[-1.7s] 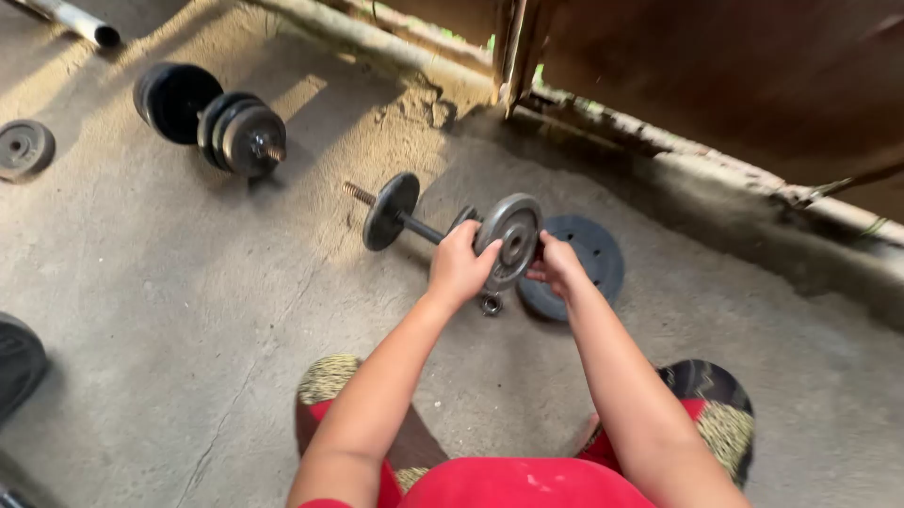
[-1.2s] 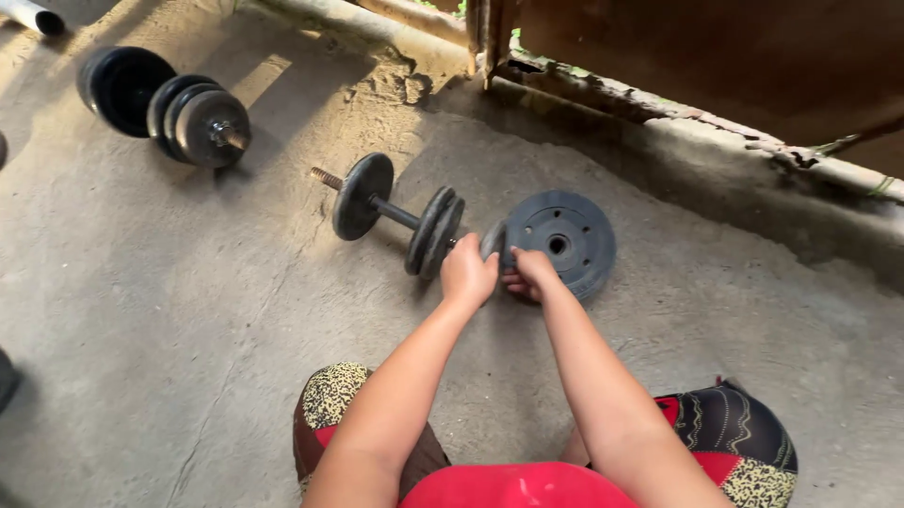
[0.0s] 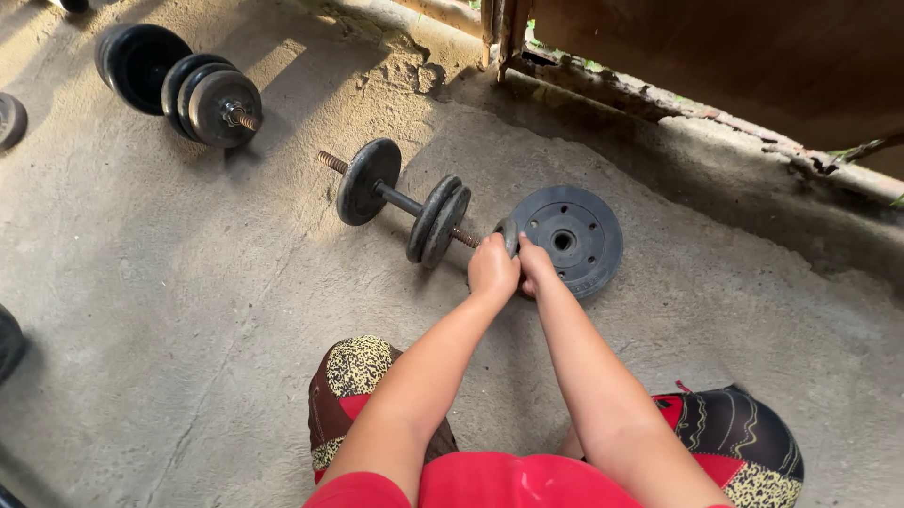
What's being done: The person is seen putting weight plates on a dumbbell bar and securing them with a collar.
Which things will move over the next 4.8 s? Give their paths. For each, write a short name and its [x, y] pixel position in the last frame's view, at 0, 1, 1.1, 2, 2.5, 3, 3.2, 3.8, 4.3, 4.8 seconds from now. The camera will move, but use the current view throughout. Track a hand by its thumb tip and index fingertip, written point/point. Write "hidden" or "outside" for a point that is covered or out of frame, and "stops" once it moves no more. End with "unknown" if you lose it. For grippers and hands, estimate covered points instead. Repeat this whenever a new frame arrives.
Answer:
small gray weight plate: [508, 243] [510, 256] [504, 250] [475, 219] stops
chrome spinlock collar: [484, 291] [484, 291] [484, 291] [484, 291] [490, 286] [499, 283] [496, 283] [514, 253] [511, 249] [506, 254]
left hand: [517, 259]/[501, 246] [471, 217]/[441, 199] [472, 215]/[442, 201] [476, 240]/[435, 182] stops
right hand: [522, 231]/[508, 246] [517, 248]/[538, 245] [509, 240]/[531, 239] [511, 282]/[512, 291] [504, 286]/[504, 266] [498, 297]/[498, 279] [494, 302]/[491, 278] [505, 254]/[516, 240] [503, 261]/[509, 237] [508, 242]/[507, 243]

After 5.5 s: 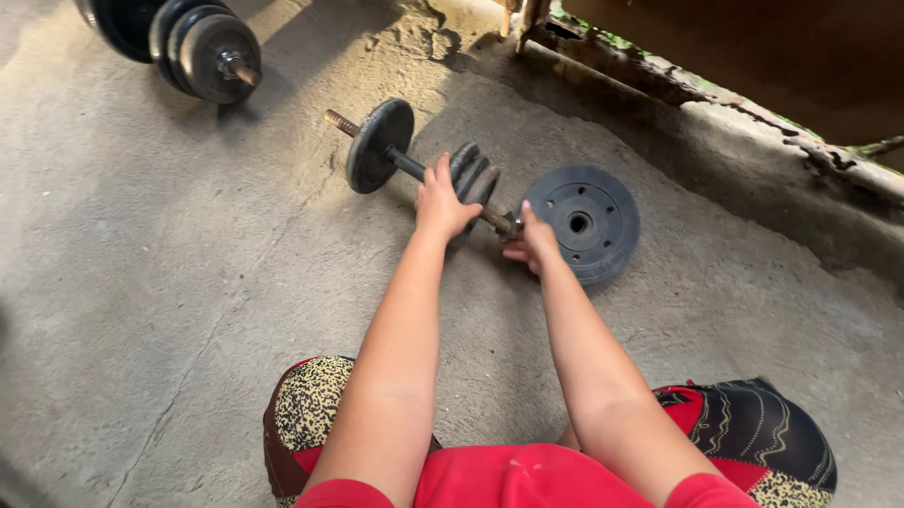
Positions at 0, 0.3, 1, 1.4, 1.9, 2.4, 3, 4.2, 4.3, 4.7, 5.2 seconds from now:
chrome spinlock collar: [513, 226] [476, 245] [473, 244] [479, 250] [511, 235] [514, 221] [506, 224] [500, 217] stops
right hand: [525, 203]/[516, 220] [510, 209]/[500, 221] [467, 254]/[481, 223] [471, 255]/[484, 245] [519, 223]/[515, 226] [499, 234]/[515, 211] [523, 203]/[498, 240] [514, 200]/[499, 228] [501, 203]/[501, 208] [497, 205]/[502, 200] [509, 201]/[500, 214]

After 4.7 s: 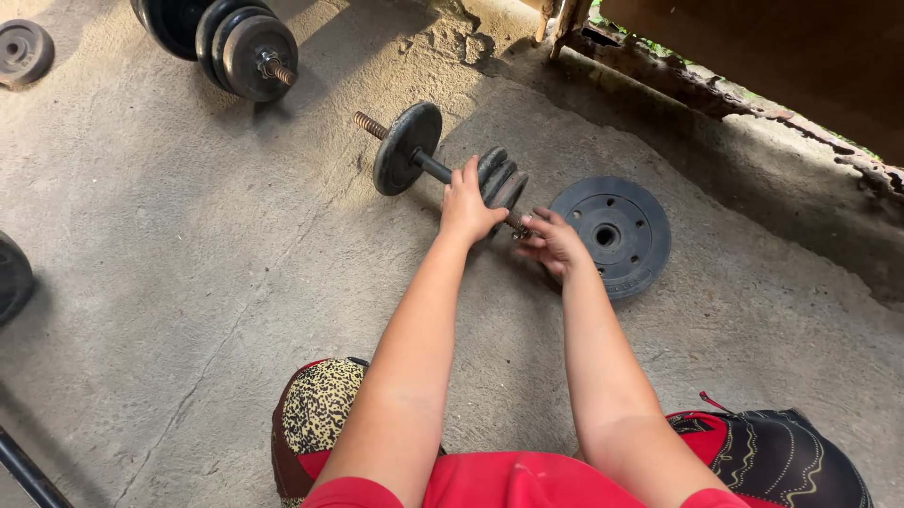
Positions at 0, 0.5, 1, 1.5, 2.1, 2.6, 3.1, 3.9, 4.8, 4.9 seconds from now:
chrome spinlock collar: [523, 229] [524, 226] [521, 223] [520, 225] [514, 224] [517, 220] [515, 217] stops
right hand: [527, 215]/[532, 209] [539, 212]/[529, 224] [542, 212]/[531, 233] [530, 207]/[530, 215] [520, 206]/[519, 209] [530, 205]/[514, 227] [512, 210]/[529, 199] [514, 212]/[528, 194] [513, 205]/[520, 202] [528, 199]/[513, 212]

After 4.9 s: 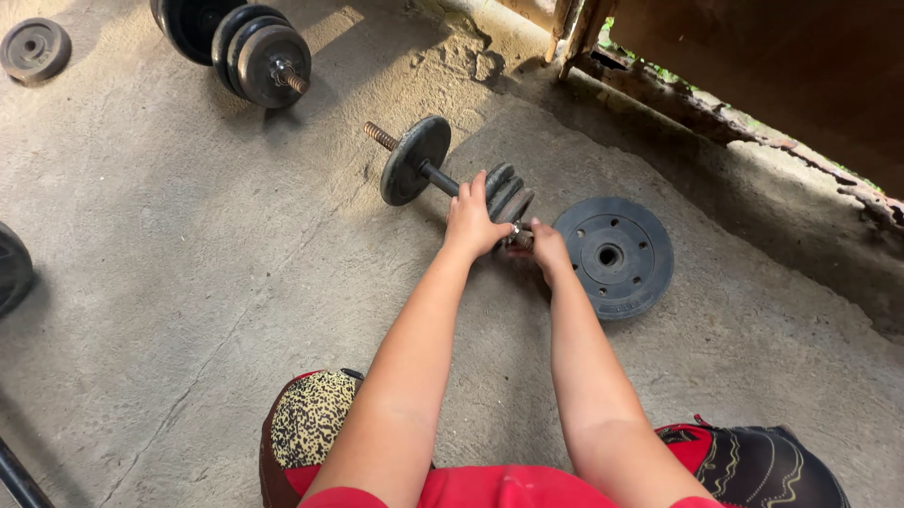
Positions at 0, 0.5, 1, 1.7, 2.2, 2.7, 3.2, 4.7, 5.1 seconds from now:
left hand: [510, 231]/[480, 170] [511, 231]/[480, 167] [514, 232]/[482, 170] [518, 232]/[486, 171] [505, 251]/[498, 164] [515, 232]/[489, 163] [516, 228]/[487, 162] stops
right hand: [532, 217]/[517, 229] [514, 232]/[521, 222] [524, 218]/[513, 230] [528, 215]/[513, 231] [514, 228]/[510, 235] [520, 220]/[507, 238] [517, 222]/[513, 225] [524, 215]/[518, 229] [513, 230]/[522, 216]

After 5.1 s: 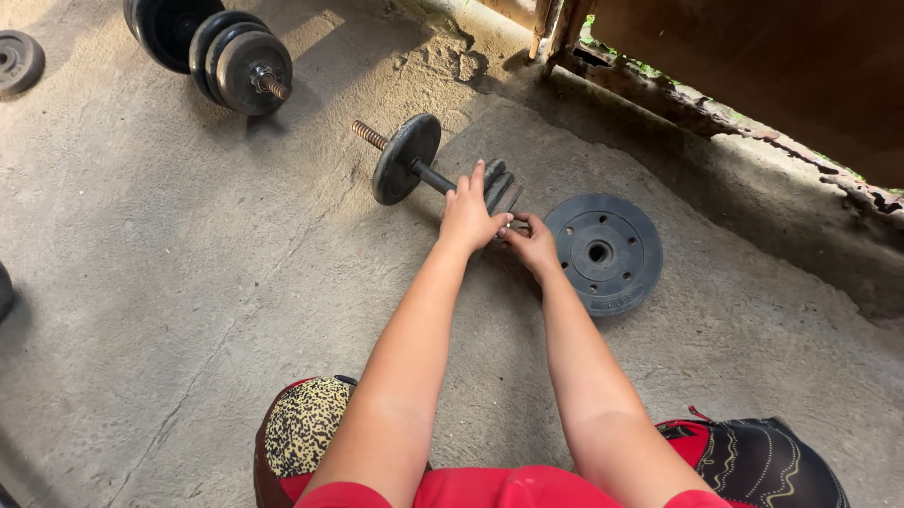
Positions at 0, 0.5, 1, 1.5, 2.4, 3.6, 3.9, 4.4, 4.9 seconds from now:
small gray weight plate: [504, 206] [505, 204] [504, 202] [504, 202] [544, 69] hidden hidden hidden hidden
left hand: [510, 223]/[477, 160] [511, 222]/[478, 159] [512, 220]/[481, 158] [515, 220]/[478, 159] [646, 84]/outside unknown
right hand: [502, 230]/[510, 215] [503, 230]/[511, 213] [506, 225]/[508, 219] [509, 220]/[510, 218] [731, 54]/[673, 92] unknown

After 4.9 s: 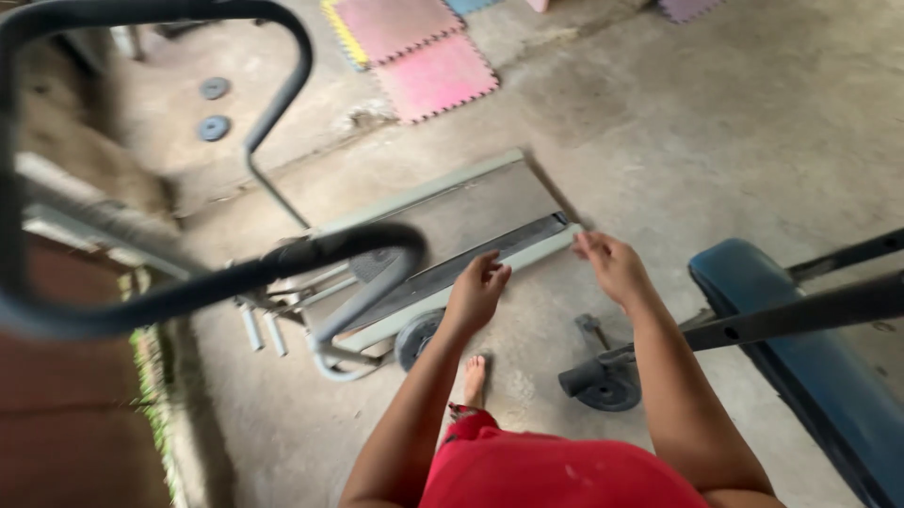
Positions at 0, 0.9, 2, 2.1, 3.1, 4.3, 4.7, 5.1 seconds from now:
black weight plate: [213, 128] [213, 128] [213, 128] [213, 128] [213, 128] [213, 128] [213, 128] [180, 219]
left hand: [508, 268]/[496, 252] [517, 91]/[513, 94] [481, 17]/[478, 30] [457, 32]/[454, 43] [271, 128]/[269, 141] [100, 195]/[105, 208] [160, 230]/[163, 236] [178, 229]/[178, 240]
right hand: [583, 235]/[575, 240] [651, 71]/[642, 86] outside/[572, 16] outside/[538, 8] [317, 55]/[316, 60] [76, 130]/[88, 138] [148, 194]/[155, 193] [174, 209]/[177, 203]

